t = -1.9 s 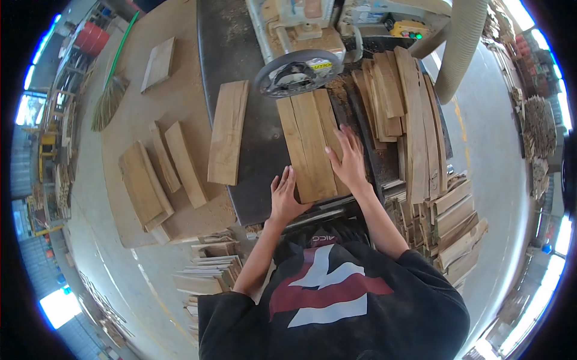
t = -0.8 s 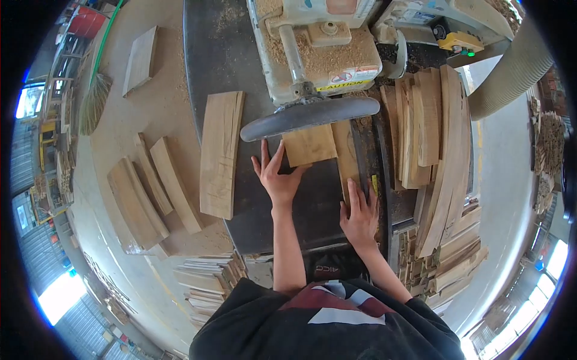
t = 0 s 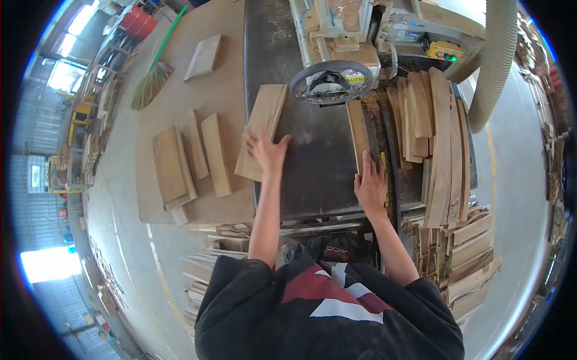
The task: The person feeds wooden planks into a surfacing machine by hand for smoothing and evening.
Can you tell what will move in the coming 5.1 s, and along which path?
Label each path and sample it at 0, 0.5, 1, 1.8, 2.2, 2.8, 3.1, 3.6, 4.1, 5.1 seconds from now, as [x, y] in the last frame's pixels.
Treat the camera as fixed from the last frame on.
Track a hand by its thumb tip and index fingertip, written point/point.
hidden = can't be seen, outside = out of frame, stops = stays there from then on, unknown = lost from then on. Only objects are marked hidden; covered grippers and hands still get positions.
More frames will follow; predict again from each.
long narrow wooden strip: [359, 137] [339, 167] [358, 154] [361, 134] [360, 140] stops
plank with split rough edge: [262, 130] [280, 172] [292, 165] [336, 142] [332, 123] [329, 129] [329, 129] [324, 124] hidden hidden
left hand: [288, 137]/[269, 123] [267, 197]/[290, 184] [287, 183]/[281, 174] [338, 193]/[322, 145] [337, 157]/[321, 128] [337, 149]/[322, 147] [335, 150]/[319, 152] [327, 128]/[312, 125] [305, 104]/[304, 108] [222, 57]/[198, 62]
right hand: [360, 174]/[367, 151] [344, 207]/[350, 187] [361, 200]/[359, 183] [359, 177]/[367, 156] [358, 180]/[369, 154] [364, 180]/[371, 151] [363, 180]/[373, 151] [363, 179]/[372, 150] [357, 180]/[365, 152] [356, 179]/[361, 155]

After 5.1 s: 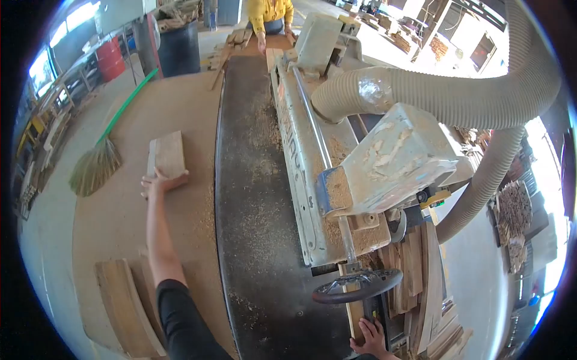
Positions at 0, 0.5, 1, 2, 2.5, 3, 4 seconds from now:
long narrow wooden strip: [354, 306] [354, 306] [354, 306] [314, 333] [327, 329] [385, 325] [384, 327]
short wide plank with pale edge: [167, 159] [211, 191] [286, 310] [288, 336] [292, 337] [338, 327] [325, 276]
left hand: [187, 178]/[154, 171] [227, 221]/[194, 206] [301, 343]/[275, 327] outside/[282, 355] outside/[284, 359] outside/[328, 353] [313, 291]/[298, 276]
right hand: [354, 340]/[362, 323] [354, 341]/[363, 323] [348, 344]/[356, 331] outside/[340, 341] [327, 359]/[346, 346] [378, 357]/[397, 346] [347, 269]/[338, 281]

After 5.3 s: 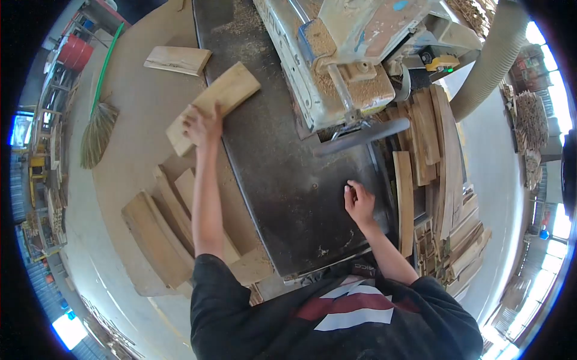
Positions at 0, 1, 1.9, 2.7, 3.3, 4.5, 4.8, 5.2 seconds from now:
wide plank with central crack: [215, 105] [252, 160] [252, 160] [252, 160] [250, 157] [347, 213] [347, 206] [363, 181]
left hand: [218, 104]/[189, 106] [306, 158]/[302, 146] [301, 138]/[293, 129] [301, 129]/[296, 128] [272, 180]/[240, 170] [351, 251]/[329, 231] [355, 256]/[353, 228] [364, 231]/[351, 196]
right hand: [346, 187]/[349, 182] [357, 193]/[359, 184] [358, 195]/[362, 181] [360, 191]/[362, 182] [354, 190]/[356, 182] [371, 258]/[371, 240] [373, 250]/[376, 242] [377, 218]/[370, 234]

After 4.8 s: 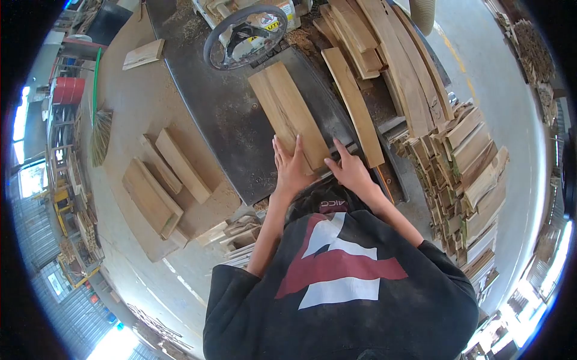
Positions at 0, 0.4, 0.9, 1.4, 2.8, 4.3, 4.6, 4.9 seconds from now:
wide plank with central crack: [288, 117] [300, 89] [280, 63] [270, 50] hidden hidden hidden hidden
plank with split rough edge: [143, 54] [143, 54] [143, 54] [143, 54] [158, 60] [294, 74] [289, 66] [282, 58]
left hand: [315, 172]/[297, 136] [315, 141]/[285, 104] [285, 90]/[260, 67] [264, 92]/[256, 88] [198, 56]/[172, 59] [303, 110]/[284, 83] [289, 90]/[270, 71] [298, 105]/[283, 93]
right hand: [330, 160]/[336, 152] [328, 124]/[325, 143] [294, 71]/[292, 86] [276, 48]/[273, 60] [278, 105]/[280, 98] [316, 95]/[312, 110] [301, 75]/[295, 90] [289, 54]/[284, 70]

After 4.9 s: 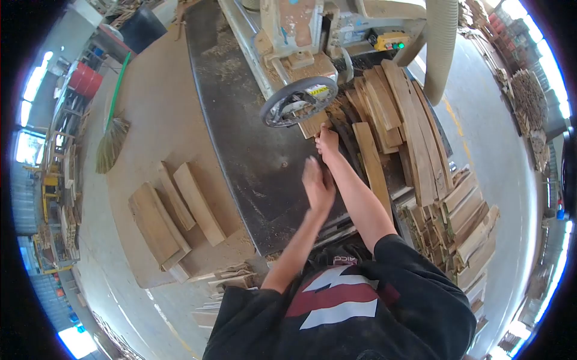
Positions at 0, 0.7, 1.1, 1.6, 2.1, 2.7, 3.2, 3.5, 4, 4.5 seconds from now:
short wide plank with pale edge: hidden hidden hidden [189, 101] [189, 101] [189, 101] [189, 101] [189, 101] [206, 114] [262, 182]
smooth medium-width plank: [198, 204] [201, 201] [233, 202] [314, 177] [331, 153] [324, 123] hidden hidden hidden hidden
left hand: [327, 171]/[315, 158] [219, 238]/[202, 237] [231, 242]/[242, 225] [316, 220]/[297, 203] [344, 178]/[321, 160] [315, 137]/[292, 132] [305, 195]/[300, 185] [212, 124]/[187, 121] [228, 127]/[208, 124] [292, 208]/[266, 196]
right hand: [323, 120]/[316, 134] [331, 184]/[327, 184] [307, 227]/[307, 218] [324, 235]/[322, 235] [349, 189]/[342, 202] [328, 127]/[325, 140] [309, 133]/[317, 119] [309, 155]/[316, 143] [309, 153]/[315, 145] [302, 198]/[303, 198]

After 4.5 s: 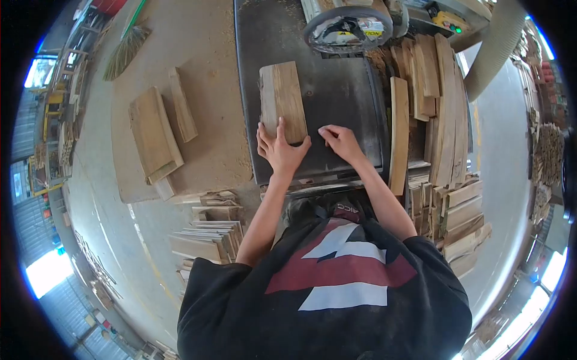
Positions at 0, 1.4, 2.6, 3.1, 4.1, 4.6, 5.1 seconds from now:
short wide plank with pale edge: [282, 103] [347, 82] hidden hidden hidden hidden hidden
short thin wooden stick: [182, 105] [182, 105] [182, 105] [182, 106] [260, 106] [281, 100] [270, 90]
left hand: [306, 139]/[283, 119] [339, 116]/[322, 94] [306, 83]/[294, 79] [198, 126]/[178, 125] [288, 143]/[256, 132] [289, 129]/[280, 119] [259, 125]/[255, 118]
right hand: [321, 131]/[321, 133] [363, 103]/[354, 115] [345, 105]/[345, 109] [342, 133]/[343, 133] [342, 132]/[344, 133] [306, 133]/[304, 145] [265, 107]/[285, 113]

